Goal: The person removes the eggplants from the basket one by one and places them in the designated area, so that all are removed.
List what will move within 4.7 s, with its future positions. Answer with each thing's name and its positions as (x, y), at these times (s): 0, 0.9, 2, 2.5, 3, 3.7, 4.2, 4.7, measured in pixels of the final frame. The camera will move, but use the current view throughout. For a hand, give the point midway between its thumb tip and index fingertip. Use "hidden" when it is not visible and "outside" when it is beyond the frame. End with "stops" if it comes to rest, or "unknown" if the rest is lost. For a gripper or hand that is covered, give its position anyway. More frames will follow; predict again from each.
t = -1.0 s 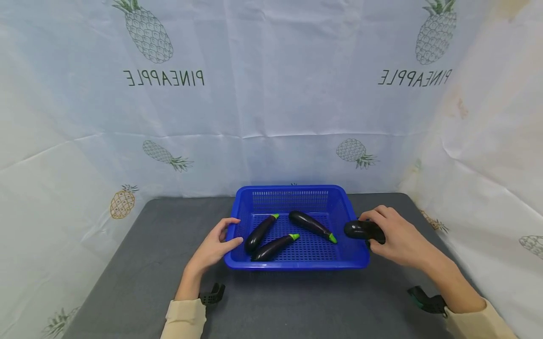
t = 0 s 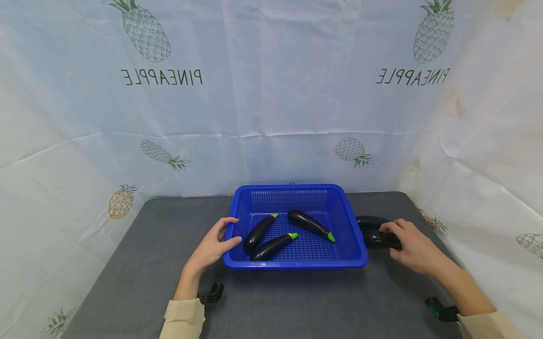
dark purple eggplant: (386, 240) (384, 251) (404, 251) stops
right hand: (388, 244) (385, 253) (383, 247) (377, 237) (364, 230) (350, 233) stops

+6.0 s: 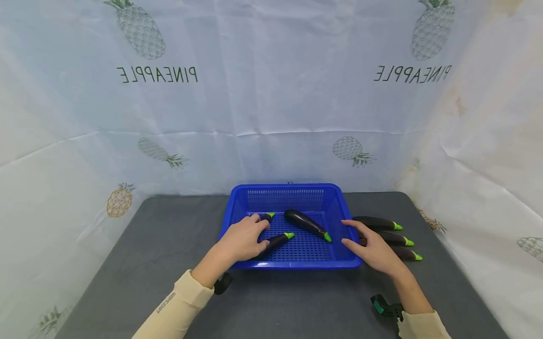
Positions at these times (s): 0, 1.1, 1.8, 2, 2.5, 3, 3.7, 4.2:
dark purple eggplant: (273, 244) (273, 245) (272, 238) (271, 236) (264, 233) (244, 225) (215, 207) (200, 206)
left hand: (268, 240) (271, 250) (269, 245) (267, 242) (256, 237) (236, 228) (208, 211) (192, 213)

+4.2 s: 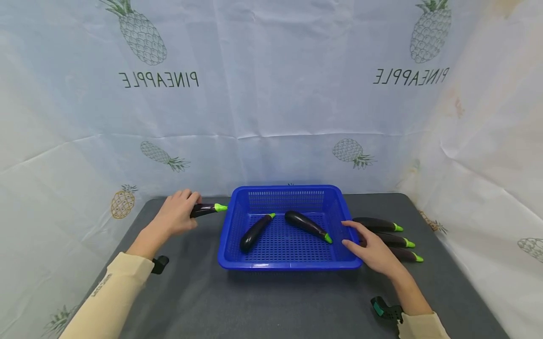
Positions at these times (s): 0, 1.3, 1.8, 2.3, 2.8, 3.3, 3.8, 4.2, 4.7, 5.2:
dark purple eggplant: (201, 209) (204, 229) (205, 229) (200, 227) stops
left hand: (194, 215) (200, 229) (202, 230) (204, 225) (211, 211) (232, 202) (259, 194) (280, 189) (300, 203) (313, 220)

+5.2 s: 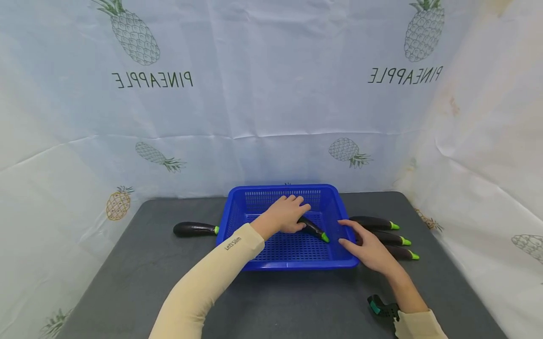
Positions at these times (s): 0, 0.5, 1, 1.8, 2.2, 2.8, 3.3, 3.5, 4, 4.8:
dark purple eggplant: (306, 225) (308, 226) (308, 227) (295, 221) (291, 222) (257, 208) (225, 215) (215, 218) (197, 224) (194, 236)
left hand: (309, 219) (312, 226) (312, 227) (296, 222) (290, 222) (252, 209) (219, 219) (209, 222) (192, 228) (192, 240)

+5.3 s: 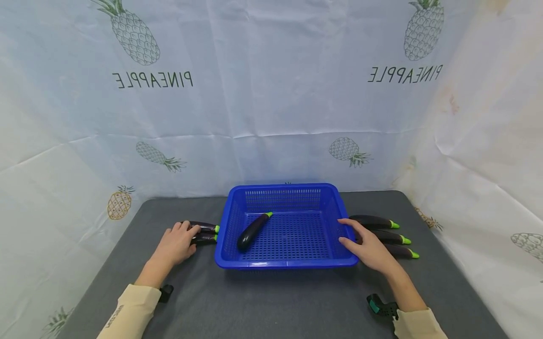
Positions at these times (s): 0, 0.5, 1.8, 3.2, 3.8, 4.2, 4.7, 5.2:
dark purple eggplant: (253, 231) (253, 231) (253, 231) (253, 231) (256, 234) (263, 227) (274, 221) (273, 215)
left hand: (194, 240) (193, 237) (231, 213) (265, 211) (263, 222) (269, 224) (276, 221) (276, 216)

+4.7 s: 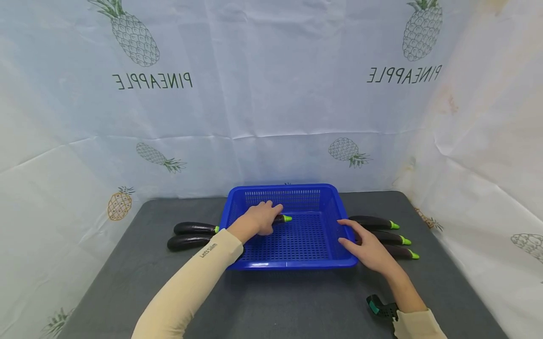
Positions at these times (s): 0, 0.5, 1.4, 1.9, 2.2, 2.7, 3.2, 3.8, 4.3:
dark purple eggplant: (271, 220) (270, 214) (258, 214) (245, 216) (235, 215) (217, 214) (196, 221) (190, 233) (193, 246)
left hand: (276, 221) (276, 217) (262, 217) (246, 218) (236, 218) (217, 218) (195, 225) (190, 238) (195, 249)

